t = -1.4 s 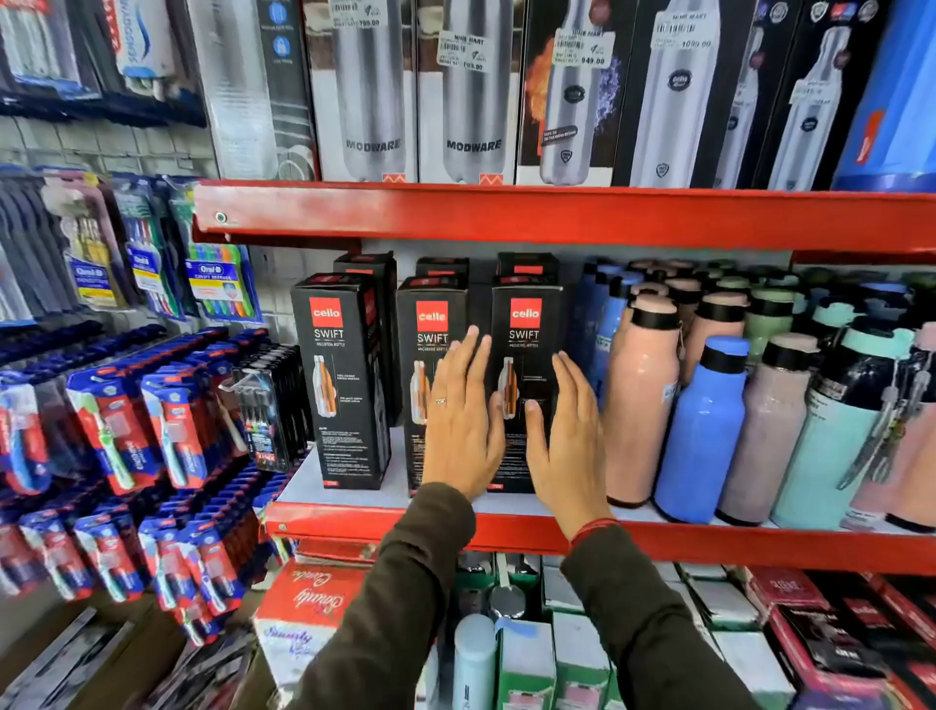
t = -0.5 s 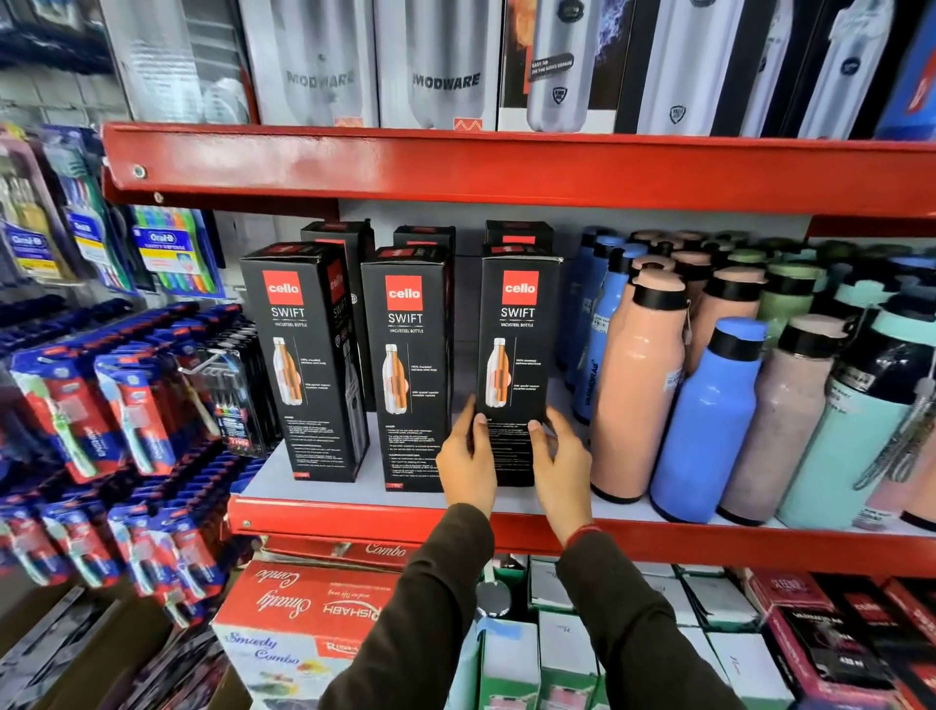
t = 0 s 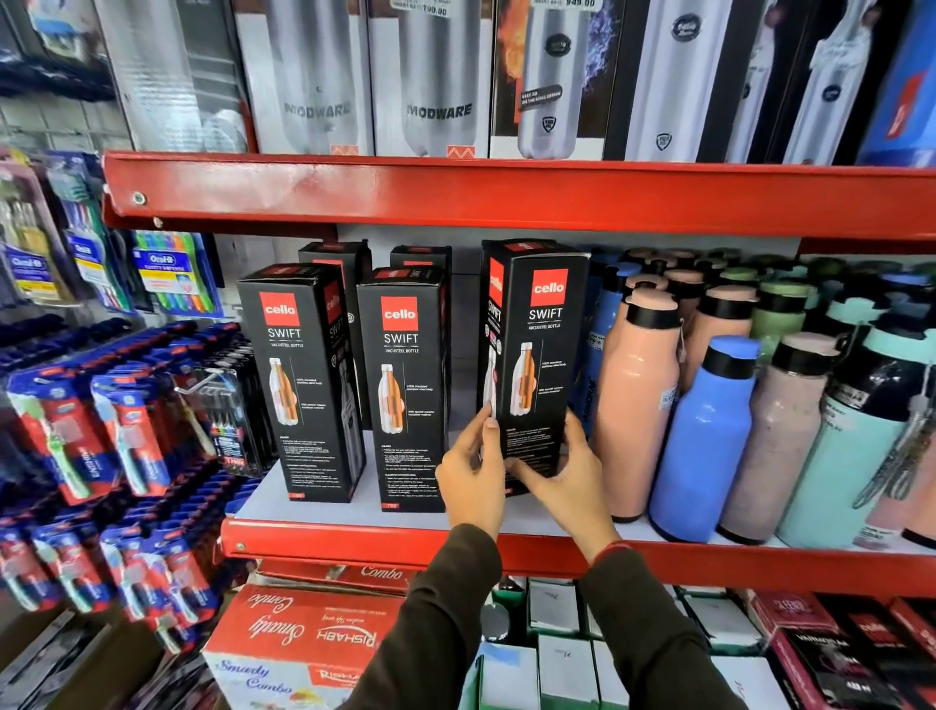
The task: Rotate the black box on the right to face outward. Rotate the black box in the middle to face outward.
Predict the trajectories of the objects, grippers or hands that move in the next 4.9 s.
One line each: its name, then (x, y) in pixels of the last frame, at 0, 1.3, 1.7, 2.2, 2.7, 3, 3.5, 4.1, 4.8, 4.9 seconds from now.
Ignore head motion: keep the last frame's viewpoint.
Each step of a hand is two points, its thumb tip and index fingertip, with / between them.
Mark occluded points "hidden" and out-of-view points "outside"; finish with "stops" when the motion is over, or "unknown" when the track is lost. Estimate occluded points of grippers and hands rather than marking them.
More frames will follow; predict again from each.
black Cello Swift bottle box: (532, 366) (521, 384) stops
black Cello Swift bottle box: (407, 391) (407, 391) (407, 391) (407, 391) (407, 391) (407, 391) (403, 377) (403, 372) (392, 374) (394, 374)
left hand: (492, 422)/(493, 404) (492, 448)/(484, 417) (486, 455)/(478, 419) (486, 456)/(468, 418) (412, 448)/(393, 405) (387, 460)/(365, 425) (377, 446)/(375, 421) (340, 438)/(372, 428) (364, 452)/(365, 425) (366, 452)/(364, 423)
right hand: (508, 464)/(539, 410) (531, 456)/(547, 393) (532, 459)/(541, 394) (533, 461)/(550, 422) (469, 456)/(470, 422) (440, 459)/(456, 425) (432, 449)/(445, 425) (377, 457)/(425, 415) (411, 455)/(441, 403) (419, 453)/(440, 404)

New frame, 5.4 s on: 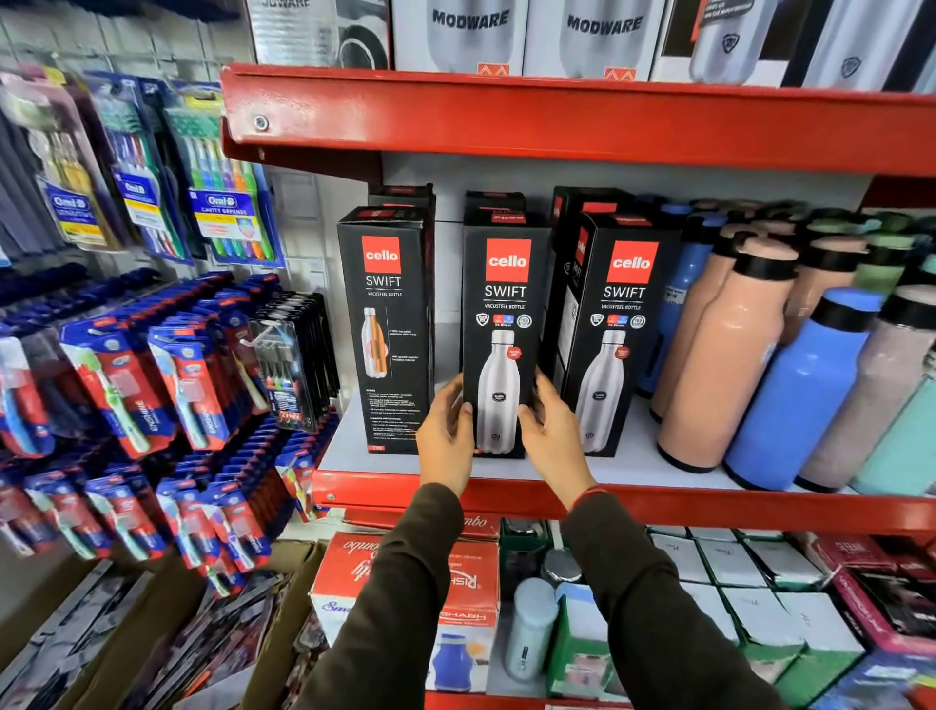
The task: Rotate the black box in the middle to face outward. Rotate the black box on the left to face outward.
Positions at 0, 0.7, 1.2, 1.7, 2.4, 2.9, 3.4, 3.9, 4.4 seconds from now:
black Cello Swift bottle box: (390, 332) (390, 332) (390, 332) (393, 326) (389, 326) (367, 322) (385, 332) stops
left hand: (466, 410)/(461, 379) (450, 399)/(444, 366) (358, 378)/(341, 347) (359, 377)/(360, 347) (346, 369)/(341, 337) (342, 370)/(344, 342) (352, 379)/(351, 354) (358, 383)/(353, 360) (356, 393)/(354, 372)
right hand: (523, 410)/(531, 367) (527, 399)/(540, 375) (434, 393)/(439, 358) (412, 397)/(425, 360) (368, 401)/(421, 351) (385, 401)/(427, 340) (404, 402)/(423, 350) (417, 403)/(427, 358) (414, 400)/(422, 366)

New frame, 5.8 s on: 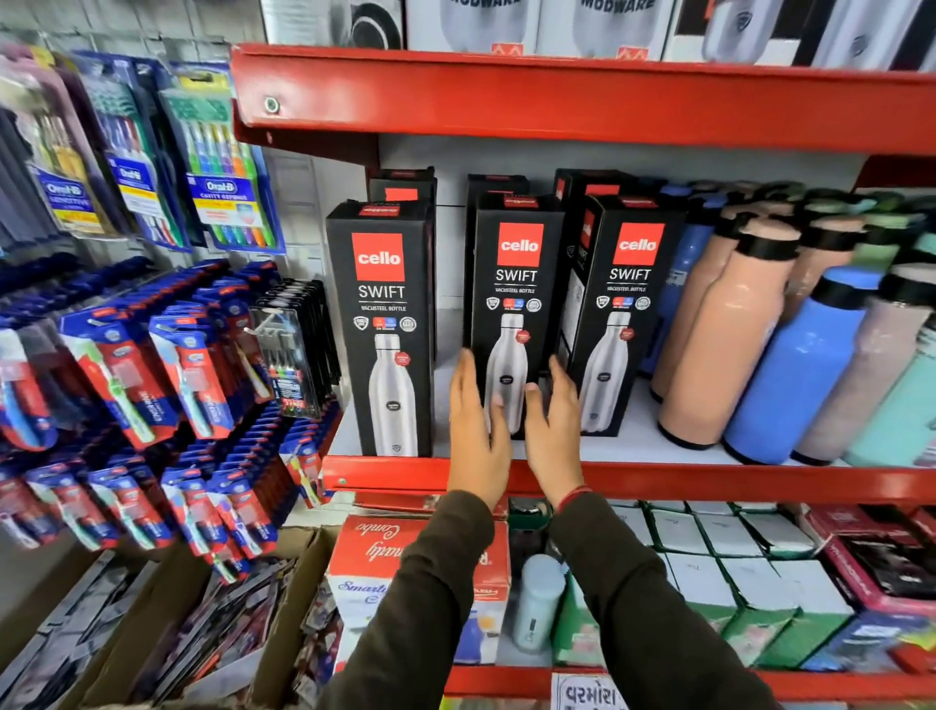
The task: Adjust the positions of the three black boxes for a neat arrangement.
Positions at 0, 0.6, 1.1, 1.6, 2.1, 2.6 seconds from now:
black Cello Swift bottle box: (510, 319) (506, 325) (508, 337) stops
left hand: (493, 394)/(470, 351) (468, 395)/(465, 387) (467, 414)/(461, 401) (494, 425)/(480, 397) (583, 391)/(554, 373) (575, 394)/(567, 389)
right hand: (532, 384)/(551, 356) (527, 395)/(535, 375) (531, 415)/(538, 392) (585, 413)/(592, 385) (625, 388)/(634, 370) (631, 397)/(632, 381)

